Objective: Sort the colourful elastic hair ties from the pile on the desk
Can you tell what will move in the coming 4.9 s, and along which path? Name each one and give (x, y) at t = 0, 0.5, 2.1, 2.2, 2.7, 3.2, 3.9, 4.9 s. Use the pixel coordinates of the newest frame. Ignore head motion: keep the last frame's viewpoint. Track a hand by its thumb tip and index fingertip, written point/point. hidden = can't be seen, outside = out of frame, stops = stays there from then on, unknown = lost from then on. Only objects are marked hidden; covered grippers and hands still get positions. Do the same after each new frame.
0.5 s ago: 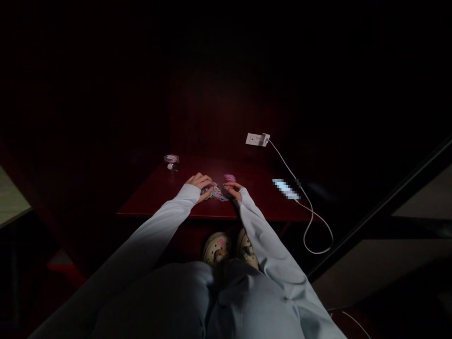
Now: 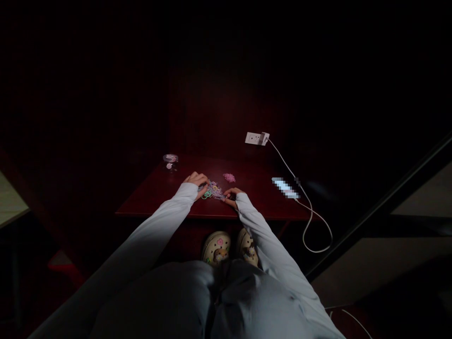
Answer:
pile of colourful elastic hair ties: (213, 191) (213, 191) (213, 191) (213, 191) (211, 192) (213, 192) (213, 190) (198, 188)
left hand: (206, 185)/(209, 185) (206, 185)/(209, 186) (209, 185)/(209, 185) (209, 185)/(209, 185) (209, 186)/(209, 186) (207, 185)/(208, 185) (209, 191)/(213, 184) (182, 167)/(188, 179)
right hand: (219, 198)/(223, 196) (226, 190)/(226, 194) (222, 208)/(222, 184) (220, 210)/(221, 186) (214, 188)/(216, 178) (220, 198)/(224, 194) (226, 186)/(225, 185) (193, 193)/(200, 182)

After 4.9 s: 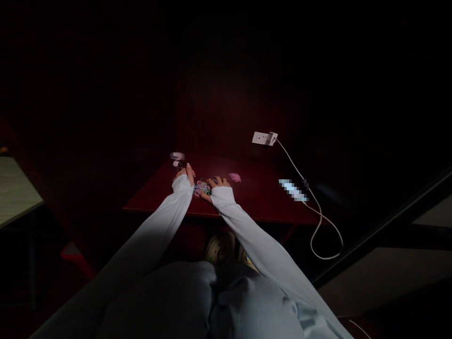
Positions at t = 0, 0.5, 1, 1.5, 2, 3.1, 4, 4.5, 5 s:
pile of colourful elastic hair ties: (203, 187) (208, 187) (210, 188) (207, 188) (219, 191) (215, 189) (215, 189) (219, 191) (220, 191)
left hand: (188, 165)/(194, 177) (192, 166)/(197, 178) (191, 164)/(197, 178) (195, 171)/(198, 178) (207, 189)/(209, 188) (196, 193)/(200, 193) (201, 187)/(198, 190) (218, 183)/(217, 184) (219, 185)/(220, 182)
right hand: (199, 192)/(205, 181) (215, 184)/(215, 181) (220, 178)/(221, 178) (222, 175)/(219, 171) (240, 169)/(228, 172) (242, 180)/(240, 181) unknown

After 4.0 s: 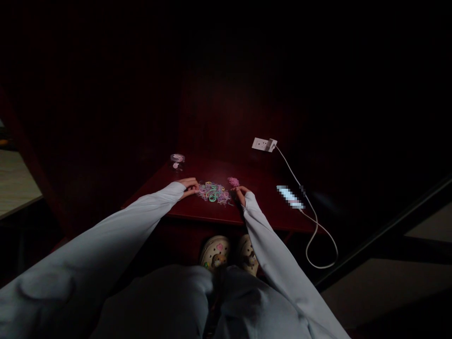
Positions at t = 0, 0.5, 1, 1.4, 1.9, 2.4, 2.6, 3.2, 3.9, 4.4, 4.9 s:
left hand: (200, 190)/(197, 192) (217, 186)/(215, 187) (218, 189)/(219, 185) (217, 188)/(218, 184) (214, 191)/(214, 182) (216, 197)/(218, 185) (213, 193)/(218, 186) (205, 181)/(207, 174) (180, 163)/(190, 167) (184, 168)/(192, 175) (205, 175)/(210, 180)

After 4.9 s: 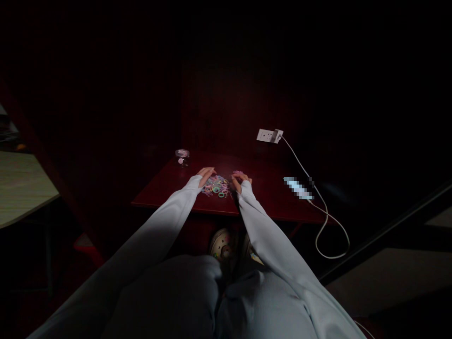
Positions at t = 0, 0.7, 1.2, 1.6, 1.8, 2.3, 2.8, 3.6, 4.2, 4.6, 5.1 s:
left hand: (210, 170)/(215, 174) (215, 186)/(216, 179) (211, 176)/(211, 173) (211, 176)/(212, 173) (207, 175)/(209, 175) (214, 180)/(215, 177) stops
right hand: (230, 177)/(229, 178) (226, 182)/(226, 179) (221, 184)/(224, 183) (225, 180)/(228, 182) (226, 180)/(228, 182) (226, 178)/(226, 179) (226, 179)/(226, 180) (225, 181)/(224, 181) (220, 182)/(220, 183) (220, 181)/(220, 184) (224, 181)/(223, 182)

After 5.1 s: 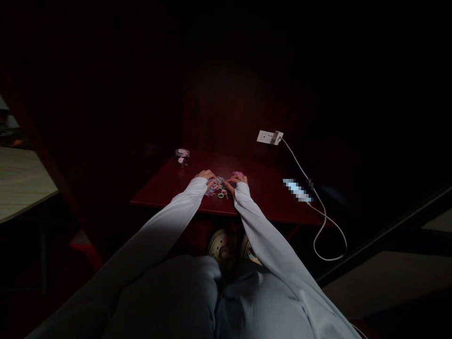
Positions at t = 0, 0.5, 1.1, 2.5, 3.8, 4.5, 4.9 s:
left hand: (213, 180)/(215, 181) (213, 180)/(215, 181) (216, 182)/(217, 179) (207, 179)/(212, 181) (214, 182)/(212, 179) (208, 175)/(210, 173) (202, 170)/(208, 172)
right hand: (224, 181)/(223, 182) (227, 180)/(226, 181) (243, 173)/(244, 175) (237, 182)/(234, 177) (236, 182)/(232, 183) stops

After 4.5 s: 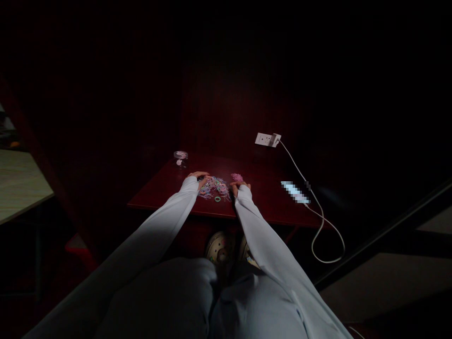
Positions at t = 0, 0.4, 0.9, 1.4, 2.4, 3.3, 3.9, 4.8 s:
left hand: (206, 177)/(208, 175) (200, 172)/(206, 174) (212, 186)/(213, 185) (210, 188)/(210, 187) (209, 188)/(209, 186) (211, 185)/(211, 186) (214, 187)/(215, 187) (214, 187)/(214, 187)
right hand: (232, 185)/(229, 186) (232, 185)/(228, 186) (231, 185)/(227, 185) (231, 186)/(227, 186) (230, 185)/(227, 186) (227, 184)/(224, 183) (215, 187)/(218, 185) (220, 183)/(220, 187)

